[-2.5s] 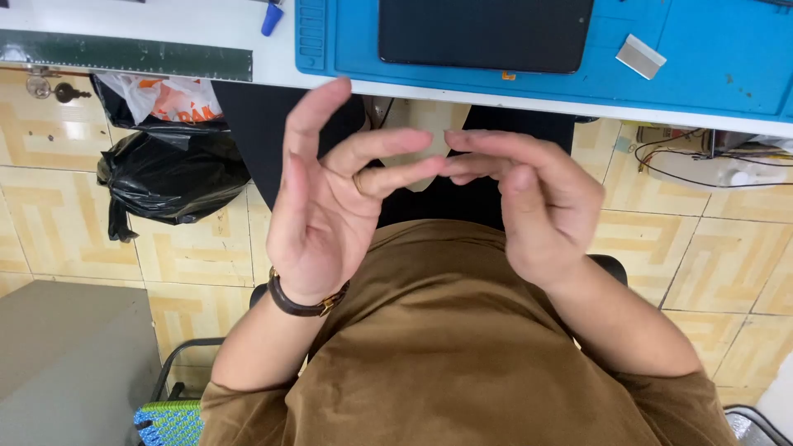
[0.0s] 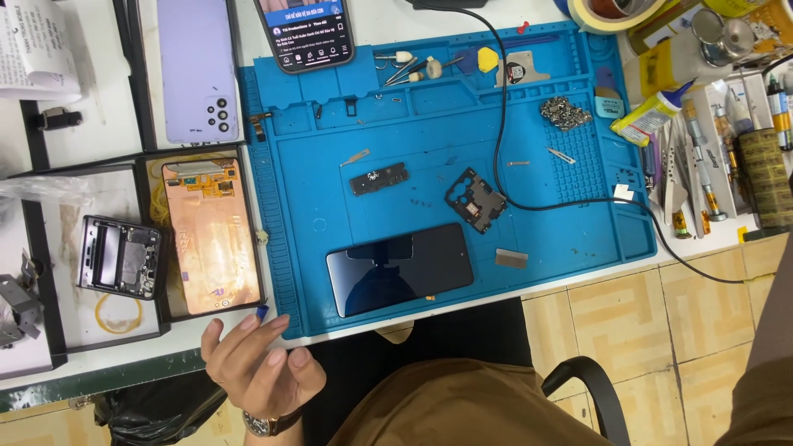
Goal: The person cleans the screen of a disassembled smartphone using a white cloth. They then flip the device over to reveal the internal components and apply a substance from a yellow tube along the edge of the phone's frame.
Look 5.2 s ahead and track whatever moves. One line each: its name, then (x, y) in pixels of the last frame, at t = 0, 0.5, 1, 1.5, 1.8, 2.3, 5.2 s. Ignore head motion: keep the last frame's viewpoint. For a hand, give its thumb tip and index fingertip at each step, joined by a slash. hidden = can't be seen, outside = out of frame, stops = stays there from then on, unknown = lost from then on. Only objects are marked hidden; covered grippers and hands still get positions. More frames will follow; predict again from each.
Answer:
white cleaning cloth: hidden (467, 435) (496, 382) (508, 409) (474, 392) (502, 433) hidden
left hand: (293, 351)/(276, 347) outside/(484, 385) (480, 396)/(482, 379) (476, 406)/(457, 437) (450, 391)/(464, 386) outside/(503, 409) (312, 315)/(295, 303)

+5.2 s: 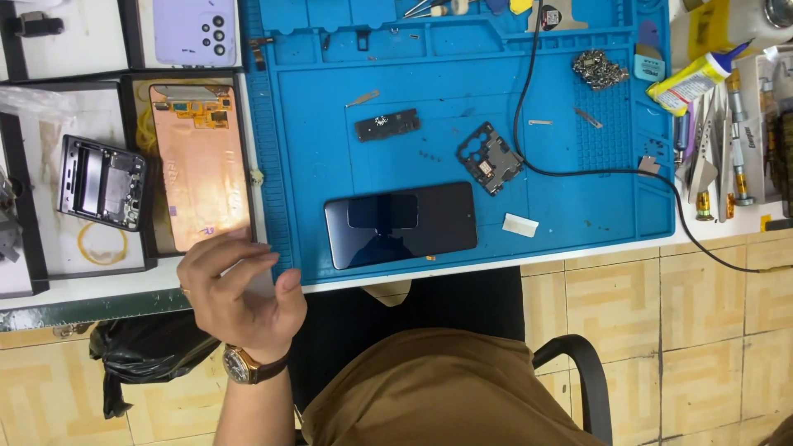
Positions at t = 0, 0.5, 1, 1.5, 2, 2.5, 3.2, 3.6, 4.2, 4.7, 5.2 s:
white cleaning cloth: hidden hidden (531, 139) (347, 216) (459, 193) (417, 170) (353, 190) (404, 216) (318, 186) (424, 181) (481, 174)
left hand: (287, 272)/(271, 257) (265, 301)/(257, 268) (224, 289)/(234, 264) (272, 263)/(284, 233) (411, 274)/(387, 205) (421, 296)/(391, 225) (399, 302)/(373, 227) (399, 300)/(377, 239) (385, 296)/(363, 260) (400, 284)/(387, 234) (420, 320)/(403, 244)

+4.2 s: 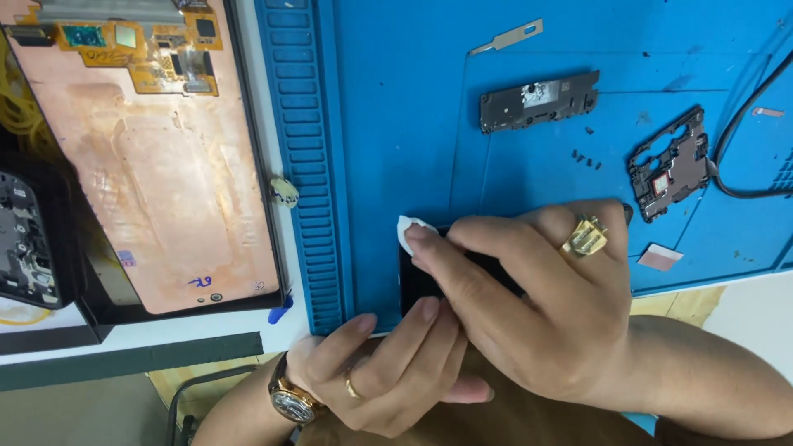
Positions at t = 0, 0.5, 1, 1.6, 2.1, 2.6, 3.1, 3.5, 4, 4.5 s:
white cleaning cloth: (413, 234) (577, 215) (679, 217) (648, 306) (710, 275) (631, 275) (590, 330) (543, 355) (431, 342) (658, 348)
left hand: (496, 397)/(456, 324) (524, 385)/(499, 291) (519, 394)/(508, 292) (527, 370)/(509, 290) (542, 372)/(501, 280) (536, 370)/(500, 279) outside/(542, 349) outside/(521, 440) outside/(446, 443) outside
right hand: (409, 255)/(407, 237) (574, 223)/(586, 216) (674, 217)/(686, 214) (636, 318)/(655, 316) (729, 298)/(768, 283) (653, 290)/(648, 270) (605, 336)/(603, 344) (556, 357)/(561, 368) (465, 362)/(454, 351) (691, 365)/(704, 344)

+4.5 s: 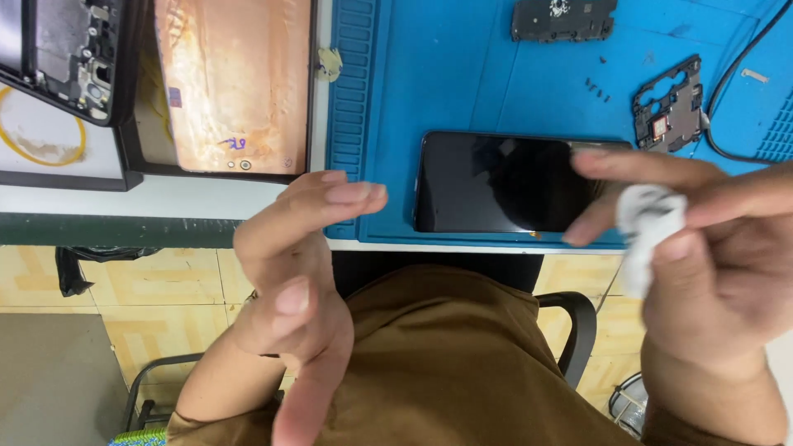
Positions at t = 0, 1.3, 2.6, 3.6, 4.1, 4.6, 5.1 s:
white cleaning cloth: (648, 228) (466, 141) (460, 290) (473, 362) (423, 238) (396, 218) (451, 109)
left hand: outside/(299, 294) (532, 284)/(502, 215) (538, 344)/(499, 289) (452, 363)/(457, 354) (243, 334)/(163, 378) (183, 370)/(193, 374) (244, 325)/(273, 352)
right hand: (677, 234)/(688, 220) (470, 139)/(464, 116) (475, 253)/(450, 276) (509, 369)/(476, 332) (421, 233)/(425, 232) (386, 221)/(419, 228) (451, 106)/(467, 137)

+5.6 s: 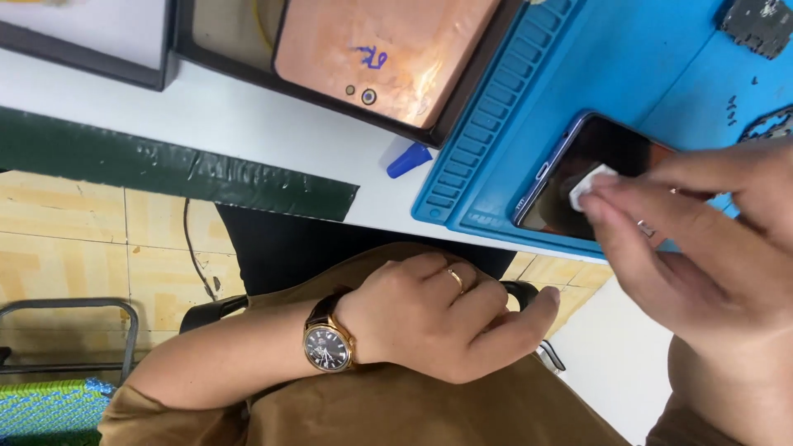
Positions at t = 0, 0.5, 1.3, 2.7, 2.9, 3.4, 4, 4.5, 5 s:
white cleaning cloth: (591, 187) (594, 121) (544, 218) (763, 187) (777, 194) (735, 245) (724, 161) (661, 232) (677, 239)
left hand: (531, 306)/(549, 298) (543, 304)/(556, 307) (500, 326)/(543, 334) (651, 261)/(625, 199) (628, 251)/(607, 182) (646, 242)/(623, 156) (583, 261)/(704, 289) (575, 241)/(770, 287) (592, 248)/(784, 288)
right hand: (588, 191)/(608, 176) (590, 122)/(594, 112) (529, 220)/(543, 228) (771, 174)/(789, 176) (787, 187)/outside (732, 239)/(747, 247) (758, 132)/(724, 166) (673, 224)/(648, 245) (691, 222)/(671, 245)

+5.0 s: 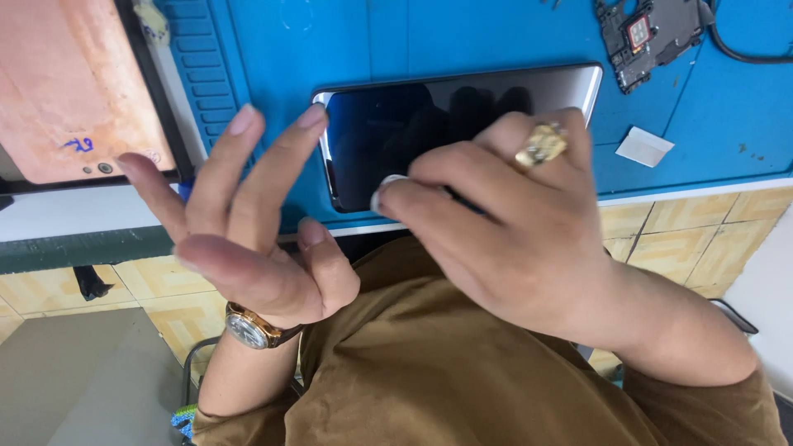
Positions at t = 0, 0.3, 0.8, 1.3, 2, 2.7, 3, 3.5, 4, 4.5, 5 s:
white cleaning cloth: (388, 192) (368, 122) (548, 68) (602, 85) (297, 125) (347, 89) (483, 55) (557, 133) (530, 139) (576, 86) (579, 87)
left hand: (311, 226)/(191, 253) (312, 228)/(215, 149) (371, 229)/(326, 115) (331, 233)/(308, 121) (265, 254)/(264, 126) (282, 214)/(324, 134) (297, 198)/(334, 129) (300, 204)/(336, 175) (320, 223)/(317, 197) (332, 240)/(309, 201) (338, 233)/(318, 226)
right hand: (386, 171)/(394, 198) (364, 73)/(352, 129) (574, 32)/(564, 84) (603, 63)/(617, 66) (274, 106)/(300, 127) (345, 56)/(348, 77) (477, 51)/(474, 48) (563, 182)/(560, 103) (552, 217)/(530, 130) (565, 159)/(585, 63) (578, 145)/(576, 74)

